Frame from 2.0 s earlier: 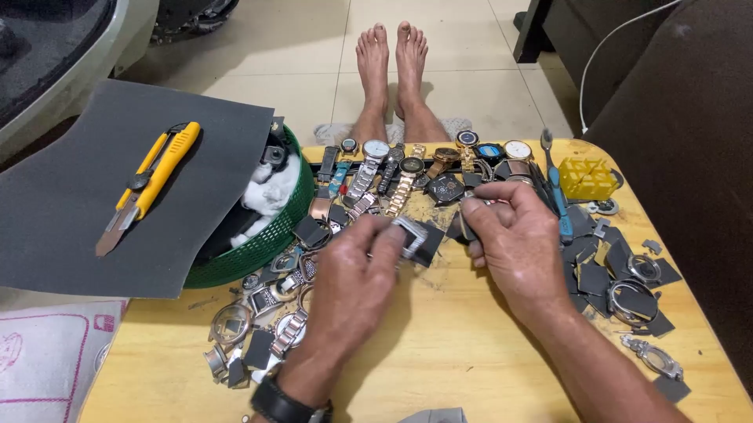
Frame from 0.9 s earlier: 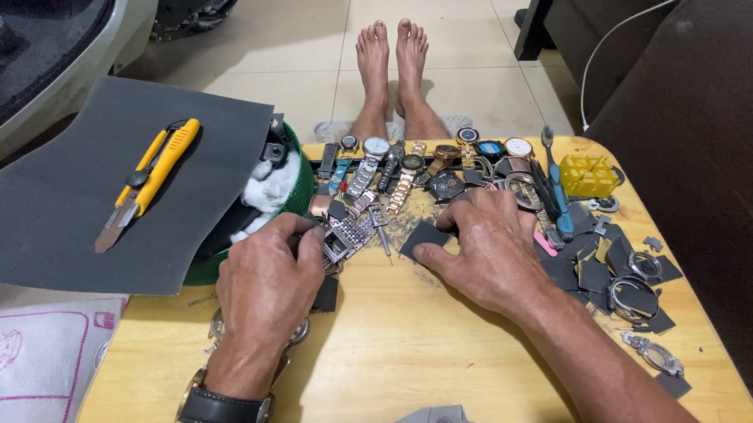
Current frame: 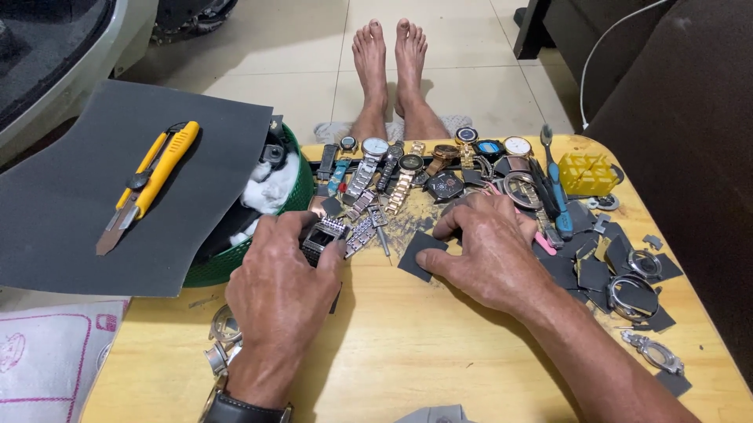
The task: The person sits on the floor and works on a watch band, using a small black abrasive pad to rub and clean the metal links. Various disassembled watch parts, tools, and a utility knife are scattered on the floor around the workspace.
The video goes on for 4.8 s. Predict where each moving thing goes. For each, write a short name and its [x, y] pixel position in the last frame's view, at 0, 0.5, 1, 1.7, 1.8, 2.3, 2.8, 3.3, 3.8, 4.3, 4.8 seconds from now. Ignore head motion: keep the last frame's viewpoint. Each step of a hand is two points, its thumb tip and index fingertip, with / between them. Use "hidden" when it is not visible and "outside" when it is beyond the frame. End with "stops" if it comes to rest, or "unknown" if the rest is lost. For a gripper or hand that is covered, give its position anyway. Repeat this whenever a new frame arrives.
small black abrasive pad: [421, 254] [419, 223] [418, 232] [420, 215] [414, 220] [414, 228] [413, 243] [417, 246] [408, 242] [417, 248] [420, 239]
left hand: [335, 247]/[306, 225] [406, 250]/[398, 220] [417, 253]/[420, 232] [408, 244]/[406, 234] [407, 244]/[408, 237] [408, 249]/[404, 232] [401, 249]/[405, 231] [388, 251]/[408, 242] [414, 255]/[400, 222] [411, 253]/[414, 245] [369, 248]/[369, 240]
right hand: [420, 261]/[437, 244] [423, 240]/[434, 215] [436, 226]/[430, 224] [434, 237]/[430, 226] [427, 249]/[427, 236] [427, 250]/[421, 229] [428, 249]/[423, 233] [434, 246]/[428, 239] [422, 249]/[419, 245] [426, 248]/[422, 242] [430, 236]/[427, 236]

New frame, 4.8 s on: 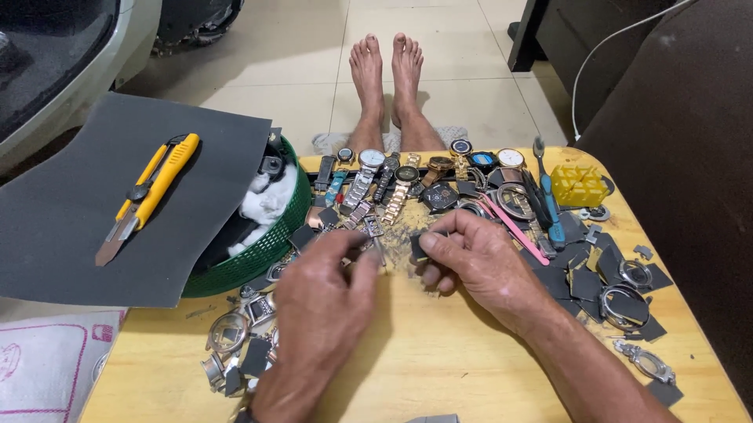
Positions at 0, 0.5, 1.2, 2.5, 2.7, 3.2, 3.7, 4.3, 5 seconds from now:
small black abrasive pad: [419, 246] [421, 245] [422, 243] [421, 243] [421, 242] [420, 244] [428, 240] [462, 221] [453, 229]
square studded silver watch: [331, 244] [333, 244] [380, 221] stops
small round watch case with metal link band: hidden hidden hidden hidden [308, 278] [310, 278] [348, 215] [442, 246] [414, 252]
left hand: [368, 254]/[369, 247] [338, 259]/[310, 227] [311, 273]/[300, 264] [317, 254]/[312, 249] [314, 286]/[298, 278] [313, 284]/[303, 283] [336, 199]/[354, 196] [438, 245]/[436, 238] [435, 266]/[424, 235]
right hand: [428, 243]/[426, 243] [427, 240]/[428, 241] [430, 238]/[429, 239] [427, 240]/[428, 241] [429, 240]/[430, 239] [426, 243]/[427, 242] [435, 234]/[434, 235] [450, 225]/[449, 216] [453, 219]/[449, 205]

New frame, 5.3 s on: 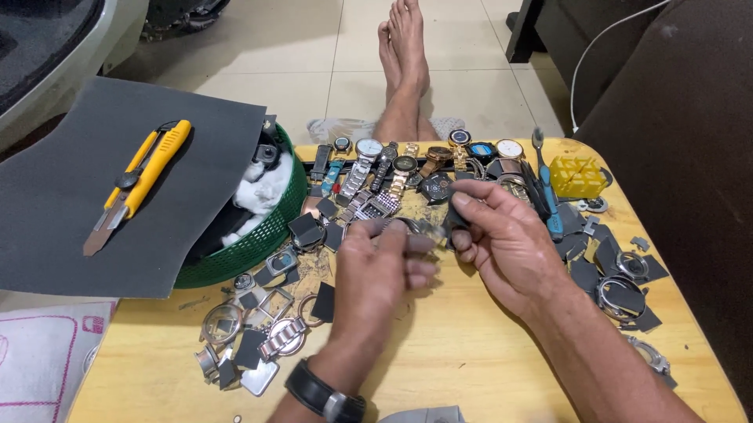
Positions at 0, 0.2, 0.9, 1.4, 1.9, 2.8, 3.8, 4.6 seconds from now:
small black abrasive pad: [455, 216] [458, 213] [446, 238] [447, 226] [451, 220] [457, 227] [435, 232] [430, 237]
small round watch case with metal link band: [421, 230] [411, 255] [422, 237] [420, 242] [413, 232] [428, 233] [421, 243] [419, 240]
left hand: [400, 229]/[397, 220] [415, 221]/[426, 219] [431, 237]/[447, 215] [442, 250]/[437, 217] [401, 231]/[413, 240] [417, 235]/[424, 239] [417, 237]/[433, 229] [415, 232]/[431, 235]
right hand: [463, 201]/[455, 188] [465, 201]/[455, 178] [442, 217]/[437, 204] [453, 211]/[452, 203] [459, 203]/[455, 201] [458, 202]/[453, 200] [436, 218]/[435, 211] [430, 224]/[433, 213]

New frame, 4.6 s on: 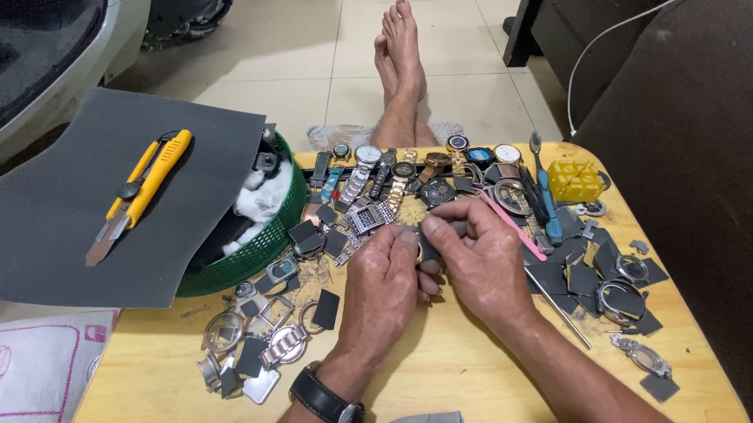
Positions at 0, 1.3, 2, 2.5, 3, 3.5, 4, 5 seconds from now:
small black abrasive pad: [428, 243] [428, 232] [424, 236] [423, 238] [422, 237] [429, 227] stops

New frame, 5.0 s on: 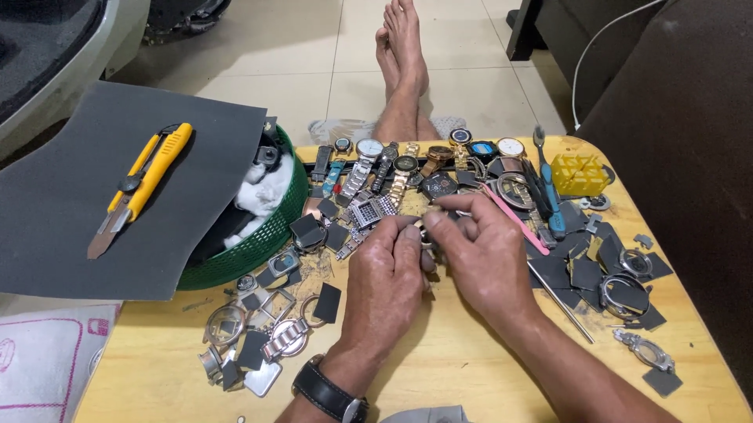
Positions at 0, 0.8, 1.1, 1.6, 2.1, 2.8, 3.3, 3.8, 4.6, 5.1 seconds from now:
small black abrasive pad: [432, 216] [431, 215] [434, 213] [433, 212] [426, 225] [431, 215] [422, 230] stops
left hand: [418, 234]/[429, 231] [417, 239]/[423, 222] [405, 234]/[418, 214] [399, 231]/[415, 214] [401, 230]/[416, 224] [412, 232]/[420, 226] [396, 226]/[409, 214] [403, 227]/[419, 215] stops
right hand: [433, 221]/[439, 206] [430, 223]/[439, 204] [433, 218]/[438, 203] [432, 214]/[439, 201] [423, 230]/[430, 212] [432, 222]/[443, 205] [422, 232]/[430, 218] [430, 227]/[438, 213] [424, 232]/[435, 216] [423, 230]/[435, 217]

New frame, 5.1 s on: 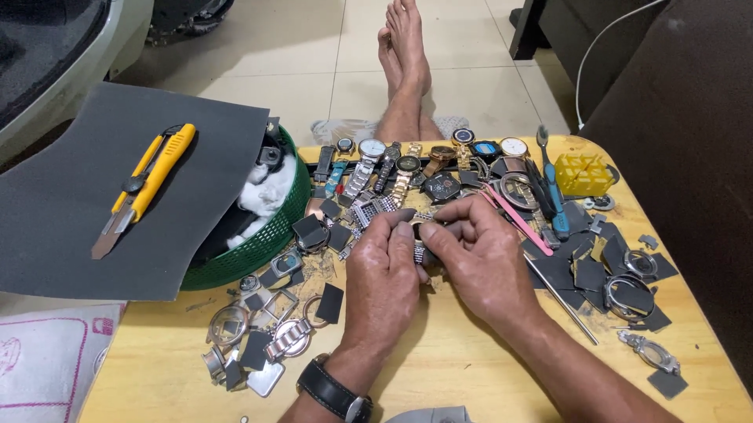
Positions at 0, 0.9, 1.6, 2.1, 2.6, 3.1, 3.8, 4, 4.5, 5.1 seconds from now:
small round watch case with metal link band: [419, 234] [424, 240] [429, 251] [426, 250] [429, 252] [426, 251] [422, 247] [422, 246] [420, 245] [414, 246]
left hand: [401, 226]/[417, 215] [422, 246]/[411, 204] [419, 247]/[418, 212] [416, 244]/[414, 218] [426, 249]/[425, 241] [421, 255]/[416, 219] [419, 251]/[411, 213] [420, 250]/[410, 213] [415, 249]/[408, 212] [413, 252]/[413, 214]

